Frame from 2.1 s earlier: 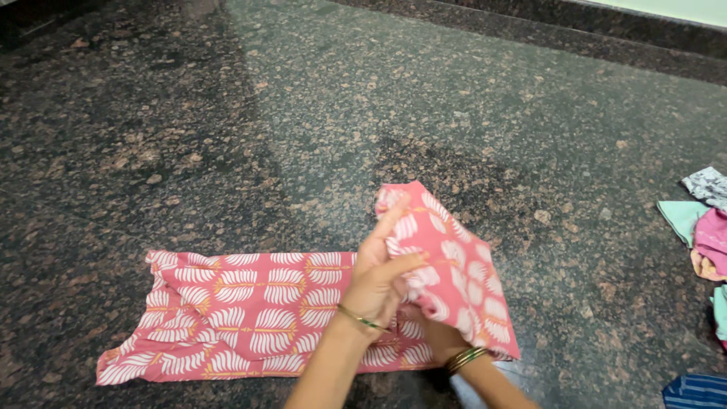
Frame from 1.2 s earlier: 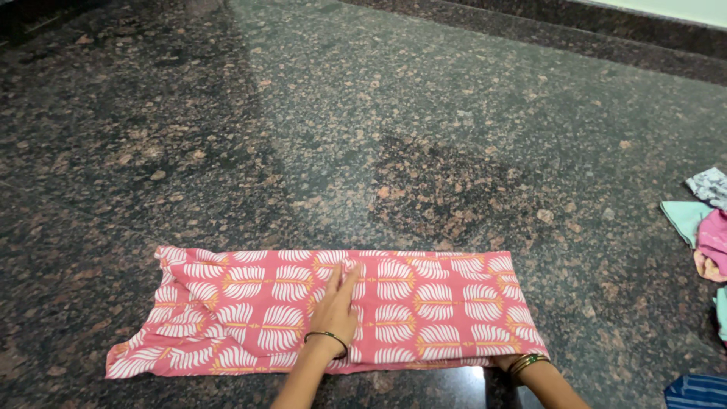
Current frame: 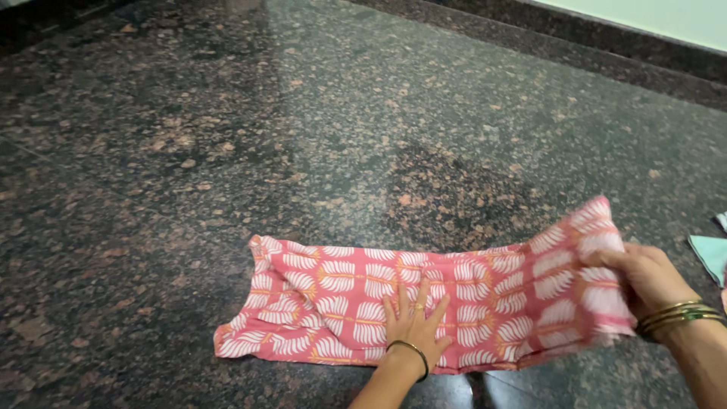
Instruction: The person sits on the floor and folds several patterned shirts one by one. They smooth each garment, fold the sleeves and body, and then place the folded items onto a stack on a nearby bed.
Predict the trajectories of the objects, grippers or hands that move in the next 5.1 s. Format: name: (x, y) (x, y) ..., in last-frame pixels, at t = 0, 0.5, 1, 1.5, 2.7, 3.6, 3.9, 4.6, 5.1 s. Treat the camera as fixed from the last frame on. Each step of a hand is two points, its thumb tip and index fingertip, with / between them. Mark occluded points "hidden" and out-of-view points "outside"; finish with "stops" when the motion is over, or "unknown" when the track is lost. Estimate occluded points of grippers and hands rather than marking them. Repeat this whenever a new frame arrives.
pink shirt with white leaf print: (437, 304) (337, 306) (334, 298) (339, 302) (398, 265) (391, 296) (397, 310) outside hidden
left hand: (449, 339)/(443, 297) (260, 274)/(282, 278) (251, 291)/(239, 264) (322, 311)/(311, 272) (351, 310)/(347, 318) (347, 320)/(341, 322) (351, 338)/(366, 332) (575, 284)/(693, 300) unknown
right hand: (586, 256)/(578, 254) (323, 299)/(321, 265) (359, 329)/(368, 282) (451, 284)/(440, 281) (462, 325)/(478, 303) (432, 309)/(438, 309) (430, 335)/(415, 336) outside unknown

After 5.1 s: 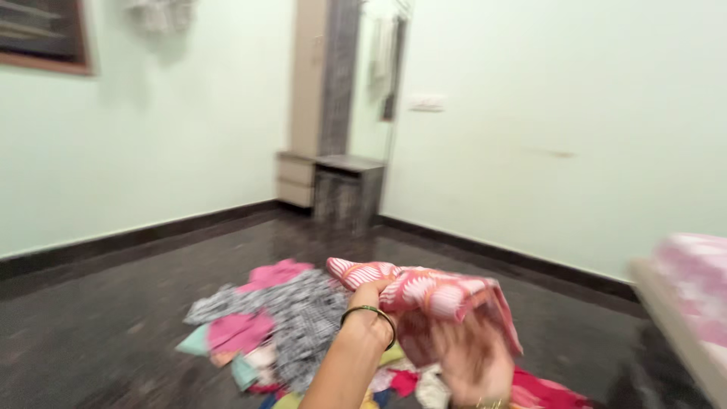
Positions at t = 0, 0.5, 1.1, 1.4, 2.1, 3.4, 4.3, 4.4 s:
pink shirt with white leaf print: (432, 298) (675, 271) hidden hidden hidden hidden hidden hidden
left hand: (391, 275)/(397, 273) (596, 250)/(603, 235) unknown
right hand: (480, 298)/(460, 283) outside/(722, 170) unknown

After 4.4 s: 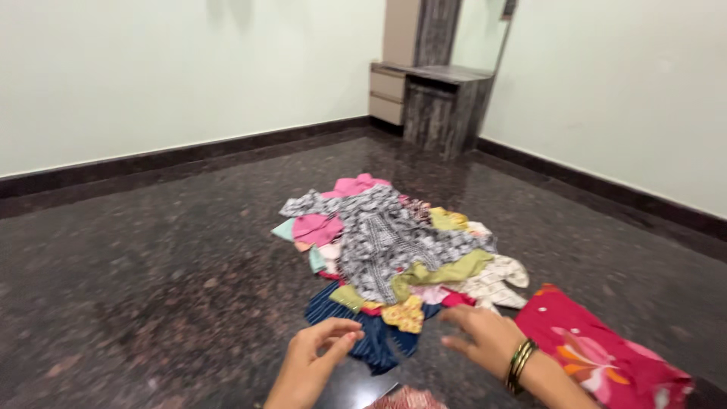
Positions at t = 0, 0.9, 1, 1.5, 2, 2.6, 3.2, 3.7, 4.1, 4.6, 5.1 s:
black and grey floral shirt: (389, 236) (389, 236) (389, 236) (390, 237) (379, 226) (204, 300) (86, 327) (248, 267) (228, 296) (196, 313) (224, 326)
left hand: (351, 336)/(358, 326) (279, 363)/(282, 363) (280, 362)/(283, 361) (267, 312)/(266, 300) (251, 306)/(260, 307) (151, 269)/(183, 295) outside/(10, 245) (167, 336)/(185, 295) (99, 296)/(67, 290) (36, 266)/(17, 250) (177, 304)/(178, 294)
right hand: (446, 339)/(441, 315) (396, 299)/(394, 297) (388, 291)/(387, 290) (385, 310)/(384, 299) (349, 281)/(348, 278) (245, 361)/(275, 291) (175, 363)/(169, 346) (228, 214)/(231, 194) (291, 227)/(315, 169) (306, 238)/(308, 204) (259, 251)/(249, 261)

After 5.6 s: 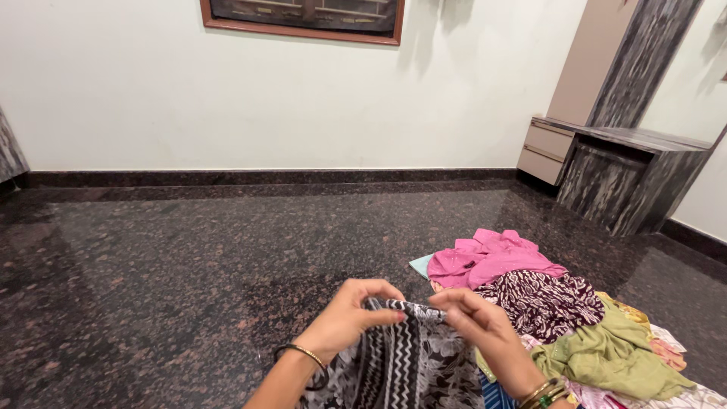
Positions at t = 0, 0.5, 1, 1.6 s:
black and grey floral shirt: (403, 361) (409, 371) (398, 353) (387, 321)
left hand: (404, 321)/(405, 312) (409, 324)/(407, 320) (354, 309)/(362, 283) (288, 254)/(291, 237)
right hand: (450, 314)/(436, 305) (449, 320)/(443, 307) (484, 281)/(485, 281) (505, 310)/(495, 254)

